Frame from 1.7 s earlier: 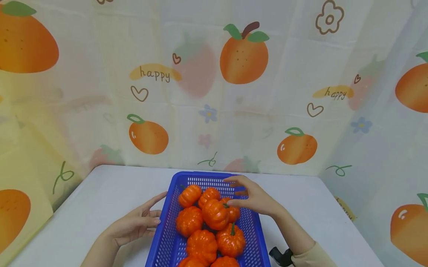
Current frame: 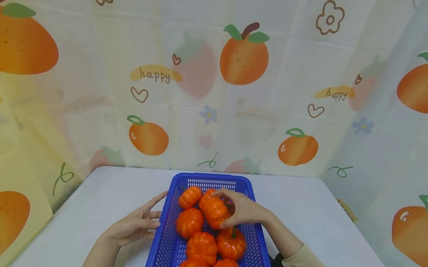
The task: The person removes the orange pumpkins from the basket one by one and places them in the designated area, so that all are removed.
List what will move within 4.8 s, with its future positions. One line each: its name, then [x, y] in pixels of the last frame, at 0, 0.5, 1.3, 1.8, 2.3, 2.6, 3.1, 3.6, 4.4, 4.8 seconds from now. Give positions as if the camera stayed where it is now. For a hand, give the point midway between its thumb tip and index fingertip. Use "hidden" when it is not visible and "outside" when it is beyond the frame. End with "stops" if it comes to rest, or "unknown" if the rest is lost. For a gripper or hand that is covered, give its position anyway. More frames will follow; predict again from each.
small orange pumpkin: [216, 212] [227, 200] [249, 183] [269, 177] [273, 180] [270, 185] [268, 188] stops
right hand: [211, 210] [221, 198] [246, 182] [263, 175] [267, 178] [266, 184] [263, 187] [262, 185] [273, 175] [267, 174]

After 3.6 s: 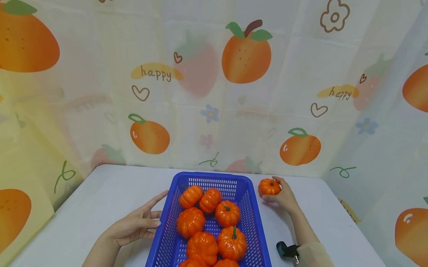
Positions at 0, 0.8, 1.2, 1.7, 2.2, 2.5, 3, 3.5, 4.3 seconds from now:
right hand: [264, 185] [274, 175] [269, 174] [250, 183] [226, 206] [212, 220] [199, 233] [198, 249] [199, 251]

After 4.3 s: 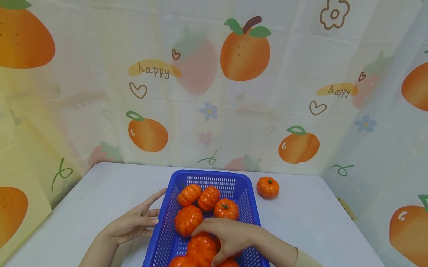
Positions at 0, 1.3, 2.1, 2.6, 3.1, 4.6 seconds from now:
orange pumpkin with long green stem: [203, 249] [215, 228] [255, 194] [281, 182] [299, 177] hidden
right hand: [197, 249] [208, 225] [250, 193] [277, 181] [296, 176] unknown

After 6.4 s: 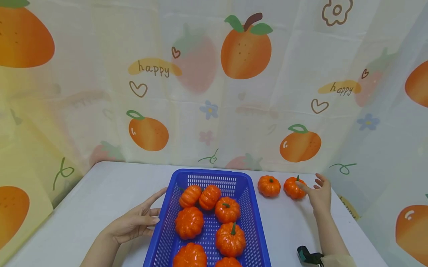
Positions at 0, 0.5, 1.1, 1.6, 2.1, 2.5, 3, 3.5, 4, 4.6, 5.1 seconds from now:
orange pumpkin with short green stem: [228, 263] [228, 263] [228, 263] [228, 263] [228, 263] [228, 263] [226, 263] [225, 262] [228, 255] [239, 228] [249, 208]
right hand: [304, 178] [284, 173] [245, 189] [225, 219] [216, 256] [217, 266] outside outside [216, 262] [233, 226] [243, 206]

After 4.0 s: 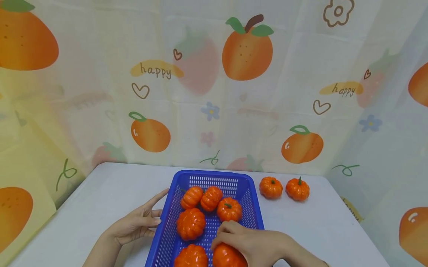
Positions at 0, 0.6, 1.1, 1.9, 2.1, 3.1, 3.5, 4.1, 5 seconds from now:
orange pumpkin with short green stem: [229, 257] [241, 229] [251, 209] [273, 189] [283, 183] [320, 180] [325, 184] [328, 190] [325, 191]
right hand: [218, 264] [234, 228] [245, 207] [270, 187] [279, 181] [317, 176] [323, 181] [328, 188] [326, 191]

